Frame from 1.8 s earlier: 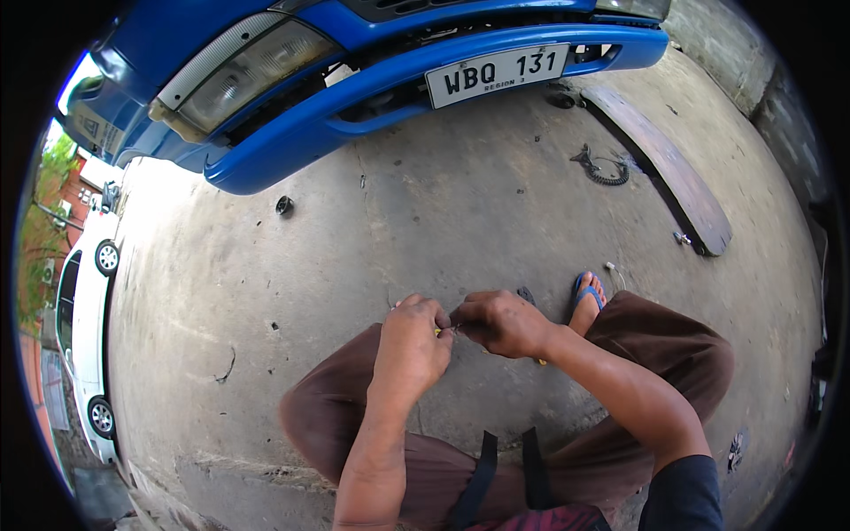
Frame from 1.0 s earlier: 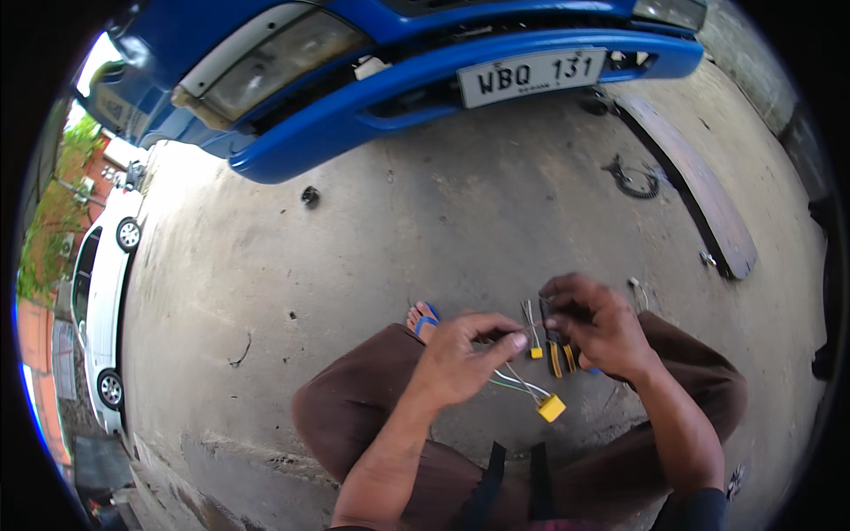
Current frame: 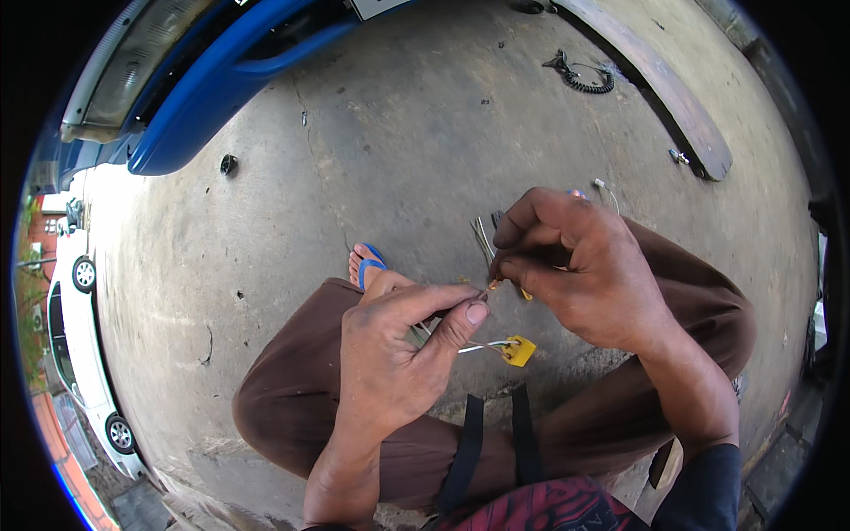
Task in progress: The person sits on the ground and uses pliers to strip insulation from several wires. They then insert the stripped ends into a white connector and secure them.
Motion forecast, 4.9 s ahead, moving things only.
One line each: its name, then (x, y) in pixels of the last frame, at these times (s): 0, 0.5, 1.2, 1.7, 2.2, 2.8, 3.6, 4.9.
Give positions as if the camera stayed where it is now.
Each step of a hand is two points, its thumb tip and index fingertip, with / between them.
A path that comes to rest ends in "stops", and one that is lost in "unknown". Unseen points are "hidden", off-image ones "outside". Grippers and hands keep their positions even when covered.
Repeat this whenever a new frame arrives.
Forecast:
yellow-handled crimping pliers: (499, 222) (499, 222) (499, 222) (514, 249) (515, 249) (511, 259) (507, 299) (496, 304)
yellow connector with wires: (509, 348) (506, 353) (503, 357) (459, 336) (456, 349) (458, 440) (483, 432) (410, 338)
small brass terminal: (493, 285) (496, 290) (494, 292) (404, 261) (390, 256) (354, 301) (398, 315) (392, 275)
left hand: (485, 309)/(471, 292) (489, 312)/(476, 296) (481, 309)/(476, 295) (397, 279)/(395, 271) (379, 282)/(383, 265) (340, 337)/(355, 307) (376, 347)/(390, 308) (384, 301)/(361, 273)
right hand: (516, 268)/(512, 244) (520, 276)/(518, 249) (517, 286)/(515, 263) (516, 285)/(526, 267) (518, 267)/(527, 261) (536, 310)/(553, 279) (576, 311)/(573, 287) (553, 351)/(553, 317)

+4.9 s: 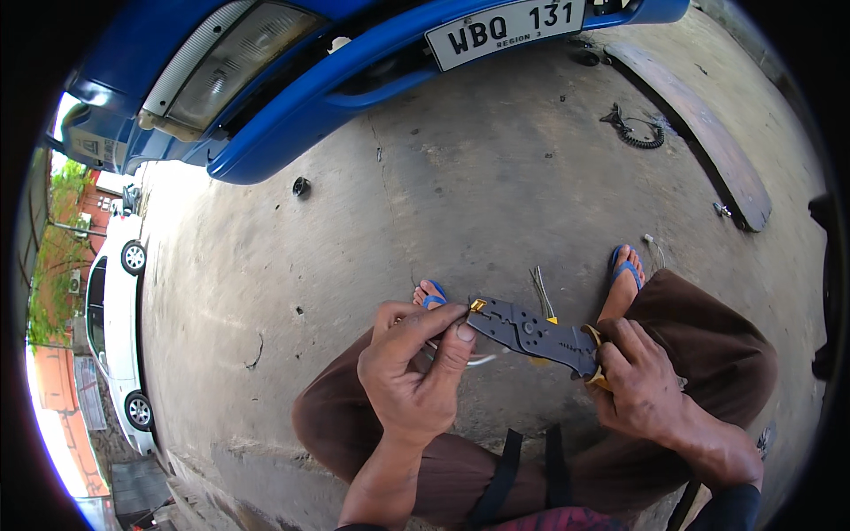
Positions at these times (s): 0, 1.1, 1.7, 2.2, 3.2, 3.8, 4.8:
yellow-handled crimping pliers: (552, 341) (544, 335) (541, 333) (557, 313) (552, 330) stops
yellow connector with wires: (486, 358) (538, 372) (533, 362) (510, 345) (543, 368) (441, 341) (539, 358)
small brass terminal: (478, 307) (506, 313) (504, 309) (478, 298) (490, 310) (481, 299) (511, 313)
left hand: (470, 327)/(453, 303) (495, 335)/(482, 318) (496, 328)/(482, 317) (470, 315)/(455, 307) (478, 329)/(471, 319) (474, 318)/(463, 307) (500, 329)/(487, 316)
right hand: (595, 387)/(598, 356) (581, 378)/(591, 344) (585, 374)/(587, 345) (589, 355)/(587, 319) (603, 355)/(600, 332) (583, 378)/(587, 340) (590, 367)/(592, 337)

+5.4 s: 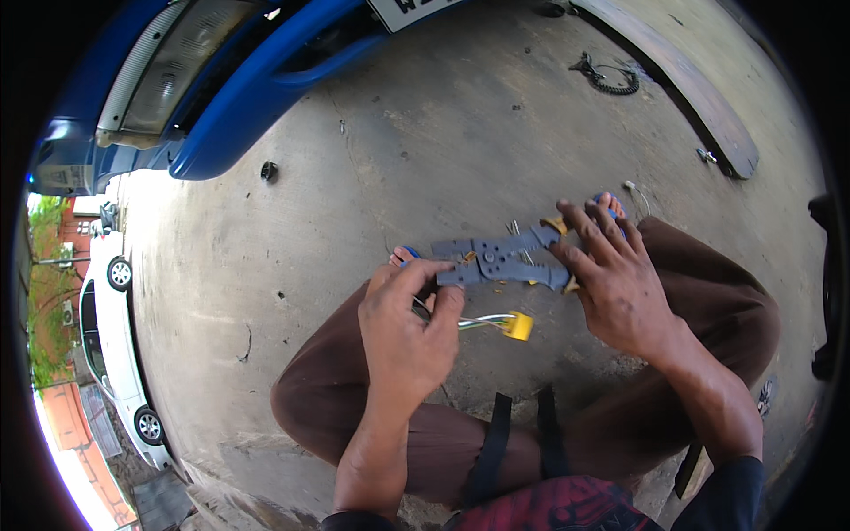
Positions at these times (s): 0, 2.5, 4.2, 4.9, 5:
yellow-handled crimping pliers: (515, 260) (517, 233) (468, 270) (487, 268) (486, 258)
yellow connector with wires: (507, 324) (497, 352) stops
yellow connector with wires: (521, 242) (497, 336) (424, 308) (429, 310) (440, 294)
left hand: (455, 279)/(440, 275) (468, 266)/(483, 254) (462, 293)/(463, 285) (509, 272)/(488, 274) (509, 267)/(484, 271)
right hand: (585, 284)/(561, 250) (521, 250)/(522, 229) (549, 287)/(539, 249) (537, 316)/(550, 296) (533, 310)/(547, 294)

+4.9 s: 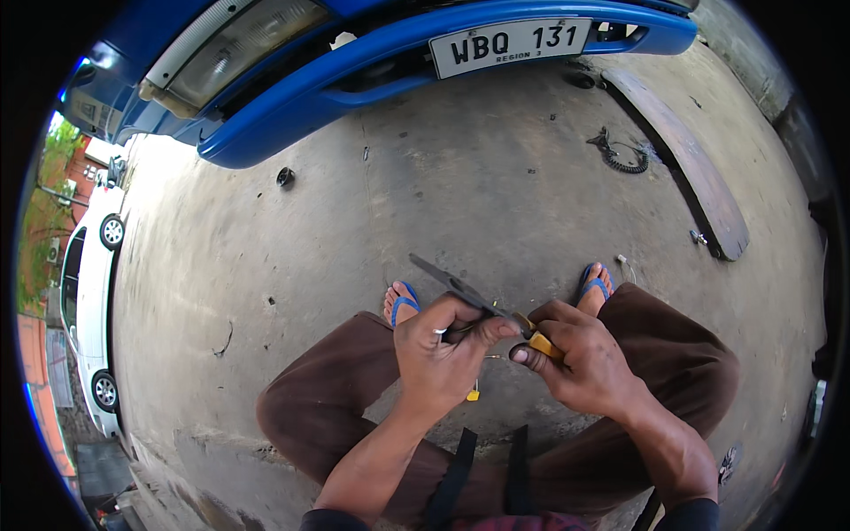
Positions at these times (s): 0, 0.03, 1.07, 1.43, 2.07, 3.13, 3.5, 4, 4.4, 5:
yellow-handled crimping pliers: (489, 308) (489, 298) (528, 235) (491, 293) (486, 295) (537, 258) (491, 279) (545, 238) (492, 292) (488, 294)
yellow connector with wires: (441, 332) (453, 321) (491, 300) (493, 326) (491, 298) (479, 304) (483, 303) (488, 301) hidden hidden
left hand: (512, 312)/(493, 311) (512, 308)/(490, 309) (513, 309)/(509, 304) (492, 310)/(497, 311) (480, 313)/(482, 304) (514, 312)/(476, 313) (507, 317)/(502, 289) (521, 311)/(513, 308) (495, 307)/(498, 303) (486, 308)/(488, 300)
right hand: (525, 355)/(538, 340) (523, 350)/(536, 338) (534, 316)/(539, 296) (551, 325)/(544, 295) (541, 329)/(543, 297) (534, 322)/(548, 312) (515, 341)/(528, 306) (544, 306)/(546, 295) (548, 322)/(545, 289) (544, 328)/(545, 297)

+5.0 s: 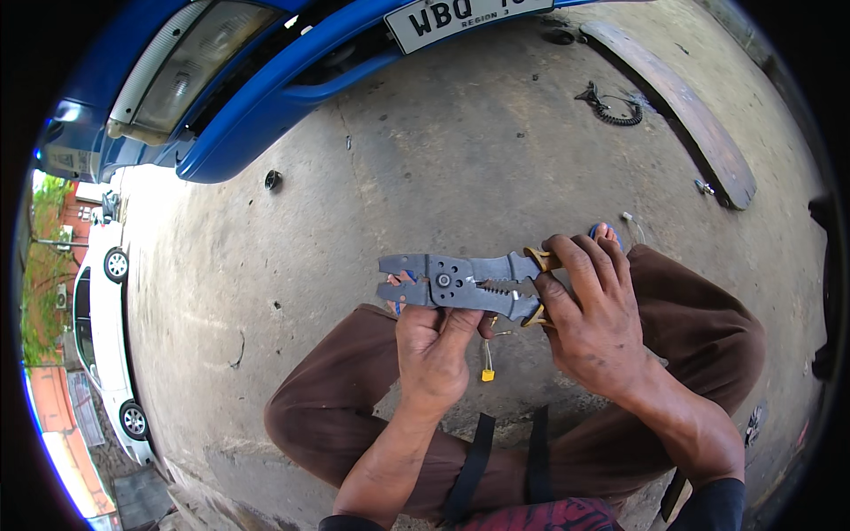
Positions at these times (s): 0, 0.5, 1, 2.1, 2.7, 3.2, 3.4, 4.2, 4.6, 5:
yellow-handled crimping pliers: (479, 285) (487, 281) (545, 217) (526, 301) (526, 301) (526, 301) (526, 301) (526, 301) (540, 303) (535, 227)
yellow connector with wires: hidden hidden (450, 279) (420, 292) (433, 299) (452, 307) (454, 307) (446, 294) (395, 286) (388, 294)
small brass terminal: hidden hidden hidden hidden (505, 274) (503, 289) (502, 291) (488, 275) (439, 261) (437, 269)
left hand: (478, 302)/(481, 291) (482, 298)/(484, 293) (500, 280)/(470, 283) (452, 282)/(456, 279) (468, 302)/(473, 294) (490, 307)/(486, 301) (491, 307)/(489, 299) (477, 292)/(478, 289) (432, 280)/(434, 273) (423, 287)/(438, 283)
right hand: (548, 312)/(545, 279) (545, 322)/(548, 297) (546, 261)/(569, 270) (516, 316)/(511, 310) (513, 265)/(507, 260) (517, 272)/(511, 271) (515, 275)/(509, 275) (530, 280)/(533, 278) (536, 327)/(547, 310) (548, 273)/(573, 268)

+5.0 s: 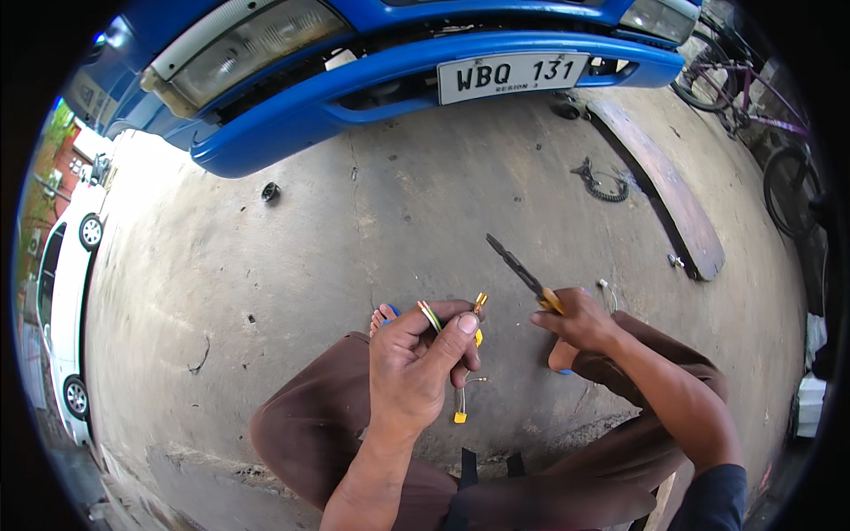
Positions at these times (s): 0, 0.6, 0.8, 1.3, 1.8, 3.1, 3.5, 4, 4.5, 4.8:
yellow-handled crimping pliers: (531, 283) (534, 331) (534, 336) (534, 341) (521, 346) (513, 344) (511, 342) (530, 324) (522, 341) (524, 346)
yellow connector with wires: (432, 317) (426, 324) (431, 324) (440, 322) (397, 301) (444, 315) (443, 312) (424, 326) stops
small brass terminal: (479, 301) (475, 317) (479, 319) (477, 320) (469, 305) (489, 318) (488, 317) (470, 311) (477, 317) (481, 318)
left hand: (469, 314)/(474, 315) (455, 330)/(465, 327) (459, 331)/(471, 328) (463, 335)/(462, 322) (457, 327)/(451, 315) (477, 336)/(466, 342) (474, 333)/(462, 343) (459, 324)/(453, 325) (461, 328)/(465, 328) (464, 330)/(466, 328)
right hand: (539, 323)/(559, 322) (575, 353)/(575, 331) (577, 357)/(579, 337) (575, 366)/(578, 347) (551, 389)/(563, 365) (551, 380)/(557, 355) (550, 375)/(554, 353) (562, 363)/(554, 335) (562, 368)/(559, 345) (563, 373)/(561, 349)

